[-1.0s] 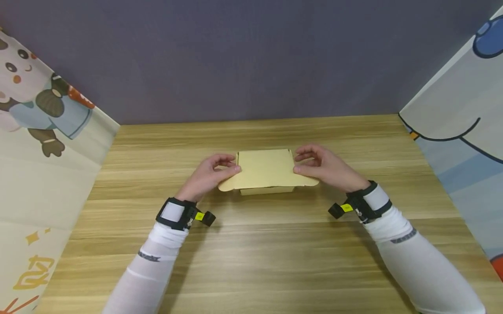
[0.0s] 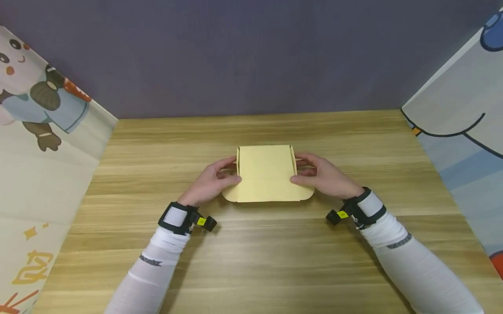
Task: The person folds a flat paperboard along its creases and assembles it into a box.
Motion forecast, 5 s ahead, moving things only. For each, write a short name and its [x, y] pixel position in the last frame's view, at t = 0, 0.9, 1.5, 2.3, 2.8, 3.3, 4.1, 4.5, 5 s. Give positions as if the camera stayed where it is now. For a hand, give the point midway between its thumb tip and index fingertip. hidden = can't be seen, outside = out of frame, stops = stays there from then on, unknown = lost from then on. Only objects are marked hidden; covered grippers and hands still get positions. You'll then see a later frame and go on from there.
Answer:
tan cardboard box: [267, 173] [267, 172] [267, 162] stops
left hand: [241, 167] [240, 173] [233, 161] [227, 154] [235, 156] [236, 150] stops
right hand: [295, 166] [298, 171] [304, 153] [301, 143] [294, 151] [294, 142] [297, 144] stops

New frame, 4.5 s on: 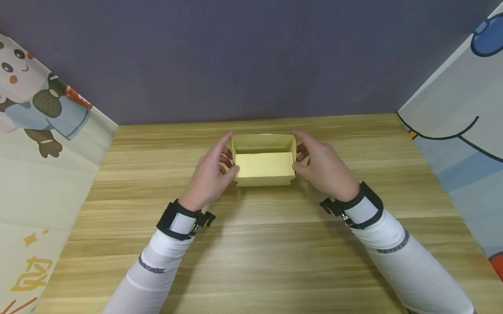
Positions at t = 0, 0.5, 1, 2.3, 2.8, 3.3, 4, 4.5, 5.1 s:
tan cardboard box: [264, 160] [264, 163] [264, 166] [267, 169] stops
left hand: [237, 149] [237, 151] [239, 157] [237, 151] [238, 161] [239, 165] [240, 168] stops
right hand: [296, 148] [296, 150] [290, 155] [296, 150] [296, 159] [296, 161] [295, 164] stops

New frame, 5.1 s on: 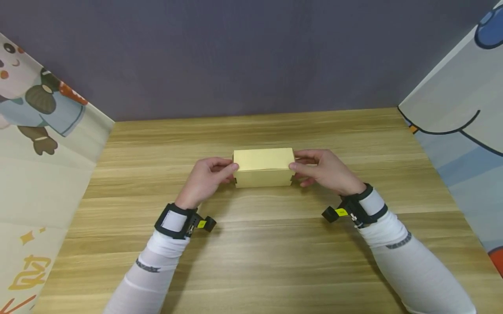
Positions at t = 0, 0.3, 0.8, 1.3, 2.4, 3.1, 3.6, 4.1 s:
tan cardboard box: [264, 167] [264, 167] [263, 159] [262, 152] [262, 162] [264, 166] stops
left hand: [238, 166] [238, 166] [236, 158] [231, 150] [237, 155] [240, 159] stops
right hand: [293, 161] [294, 161] [295, 153] [296, 146] [290, 153] [290, 156] stops

